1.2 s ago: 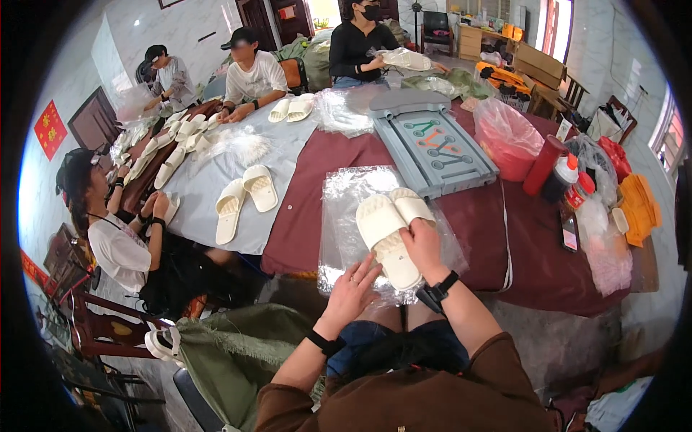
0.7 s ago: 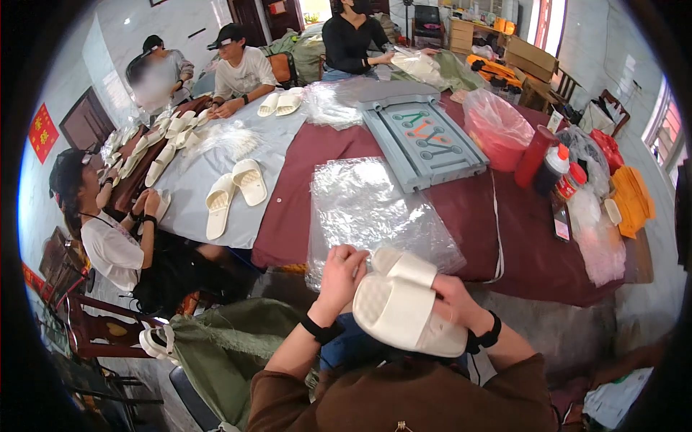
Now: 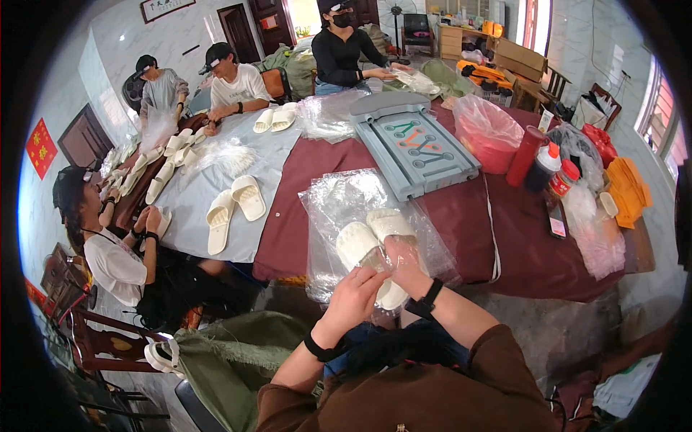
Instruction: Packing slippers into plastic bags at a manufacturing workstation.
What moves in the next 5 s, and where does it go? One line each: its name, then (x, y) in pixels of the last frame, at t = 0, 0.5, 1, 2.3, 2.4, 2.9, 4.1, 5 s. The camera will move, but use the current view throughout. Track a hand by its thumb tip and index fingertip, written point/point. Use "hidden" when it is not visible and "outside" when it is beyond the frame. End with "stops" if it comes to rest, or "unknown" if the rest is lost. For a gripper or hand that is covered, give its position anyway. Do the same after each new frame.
pair of cream slippers: (378, 251) (360, 239) (361, 239) (307, 302) (230, 323) (253, 374) hidden hidden
clear plastic bag: (373, 240) (367, 244) (365, 239) (303, 316) (232, 334) (253, 378) hidden hidden
left hand: (377, 285)/(388, 272) (334, 291)/(317, 275) (348, 287)/(340, 279) (280, 328)/(283, 328) (208, 354)/(210, 353) (243, 380)/(244, 383) (226, 151)/(213, 162) (211, 147)/(221, 159)
right hand: (379, 250)/(387, 247) (364, 282)/(364, 259) (415, 245)/(435, 213) (399, 266)/(398, 249) (397, 263)/(396, 246) (405, 263)/(407, 247) (405, 271)/(397, 252) (330, 180)/(328, 173)

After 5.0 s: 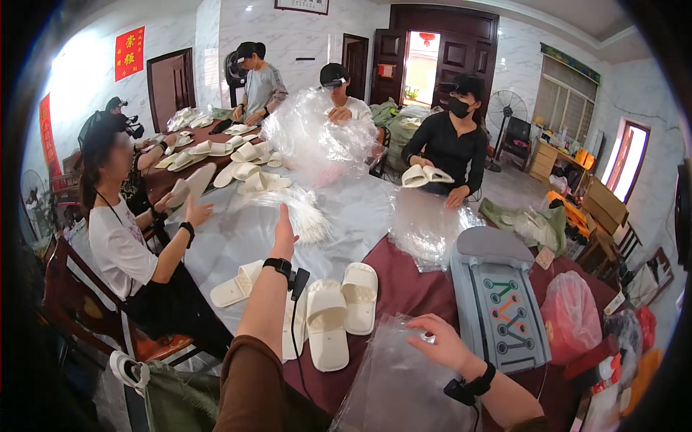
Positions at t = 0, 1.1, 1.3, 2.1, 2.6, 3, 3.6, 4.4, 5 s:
large bundle of clear plastic bags: (319, 135) (319, 135) (319, 135) (319, 135) (319, 135) (319, 135) (397, 225) (383, 226) (390, 234)
left hand: (282, 203)/(286, 216) (312, 191)/(308, 203) (309, 190)/(302, 199) (357, 184)/(337, 156) (367, 180)/(343, 169) (373, 204)/(361, 186) (377, 259)/(373, 230) (409, 261)/(383, 242) (388, 271)/(379, 259)
right hand: (408, 341)/(408, 326) (409, 271)/(410, 268) (411, 265)/(408, 266) (447, 250)/(442, 253) (448, 255)/(444, 256) (449, 261)/(443, 264) (460, 250)/(457, 253) (445, 195)/(438, 196) (415, 235)/(403, 240)

